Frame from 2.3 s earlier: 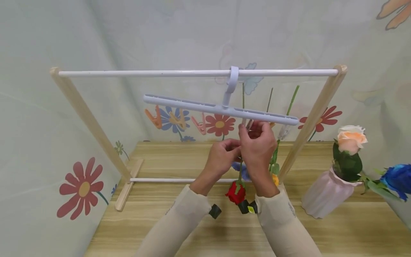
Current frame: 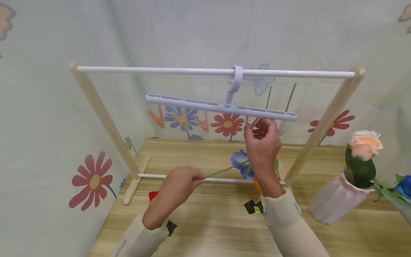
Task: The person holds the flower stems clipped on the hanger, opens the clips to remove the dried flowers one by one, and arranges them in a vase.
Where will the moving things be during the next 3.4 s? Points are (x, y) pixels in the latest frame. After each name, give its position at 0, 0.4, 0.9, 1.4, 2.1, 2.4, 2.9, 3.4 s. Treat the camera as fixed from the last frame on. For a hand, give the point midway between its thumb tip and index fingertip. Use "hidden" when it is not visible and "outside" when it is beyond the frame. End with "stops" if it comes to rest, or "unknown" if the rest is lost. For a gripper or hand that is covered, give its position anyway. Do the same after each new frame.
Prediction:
red rose: (154, 196) (163, 189) (173, 183) (181, 182) (192, 163) (216, 133) (308, 100) (393, 89)
left hand: (200, 181) (209, 178) (218, 177) (223, 179) (243, 177) (250, 179) (242, 152) (246, 134)
right hand: (248, 122) (248, 128) (224, 173) (228, 179) (242, 166) (257, 158) (310, 148) (355, 143)

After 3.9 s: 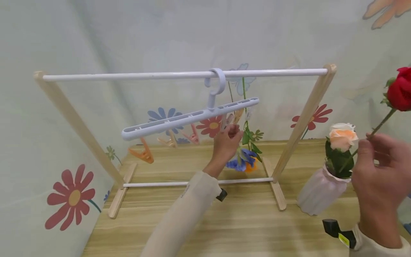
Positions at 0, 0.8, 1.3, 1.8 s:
red rose: (401, 91) (379, 109) (333, 151) (333, 151)
blue iris flower: (241, 160) (236, 168) (233, 172) (231, 177)
left hand: (236, 129) (234, 132) (233, 135) (231, 139)
right hand: (357, 134) (347, 148) (361, 148) (326, 143)

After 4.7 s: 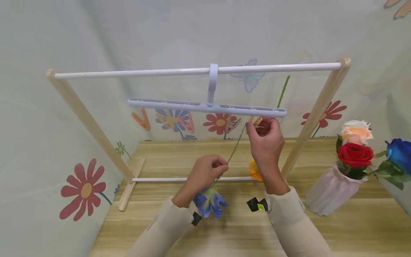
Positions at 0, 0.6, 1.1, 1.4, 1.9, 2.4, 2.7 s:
blue iris flower: (210, 202) (167, 177) (175, 169) (179, 169) (187, 161) (206, 146) (244, 124)
left hand: (224, 166) (207, 172) (214, 170) (218, 171) (223, 172) (240, 174) (241, 173)
right hand: (249, 121) (250, 122) (240, 144) (223, 172) (226, 174) (241, 166) (260, 159)

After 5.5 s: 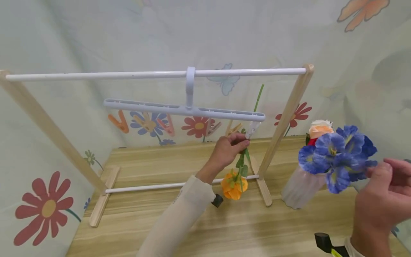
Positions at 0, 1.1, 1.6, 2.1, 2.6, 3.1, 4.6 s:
blue iris flower: (336, 157) (327, 161) stops
orange rose with leaves: (234, 185) (234, 193) (237, 194) (227, 199) (205, 198) (174, 180) (171, 151)
white clip: (252, 129) (254, 131) (252, 130) (255, 128) (253, 131) (249, 118) (249, 118)
left hand: (244, 142) (245, 147) (244, 146) (241, 149) (232, 159) (224, 165) (217, 171)
right hand: (368, 155) (249, 128) (247, 127) (249, 126) (247, 127) (240, 137) (222, 177)

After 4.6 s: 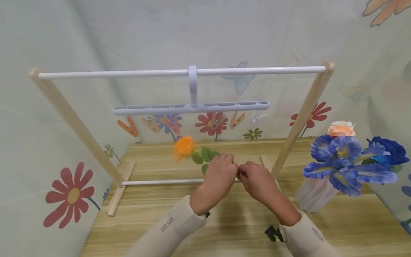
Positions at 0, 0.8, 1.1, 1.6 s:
orange rose with leaves: (184, 148) (211, 123) (222, 119) hidden
left hand: (229, 169) (243, 170) (245, 170) unknown
right hand: (233, 176) (240, 168) (251, 167) unknown

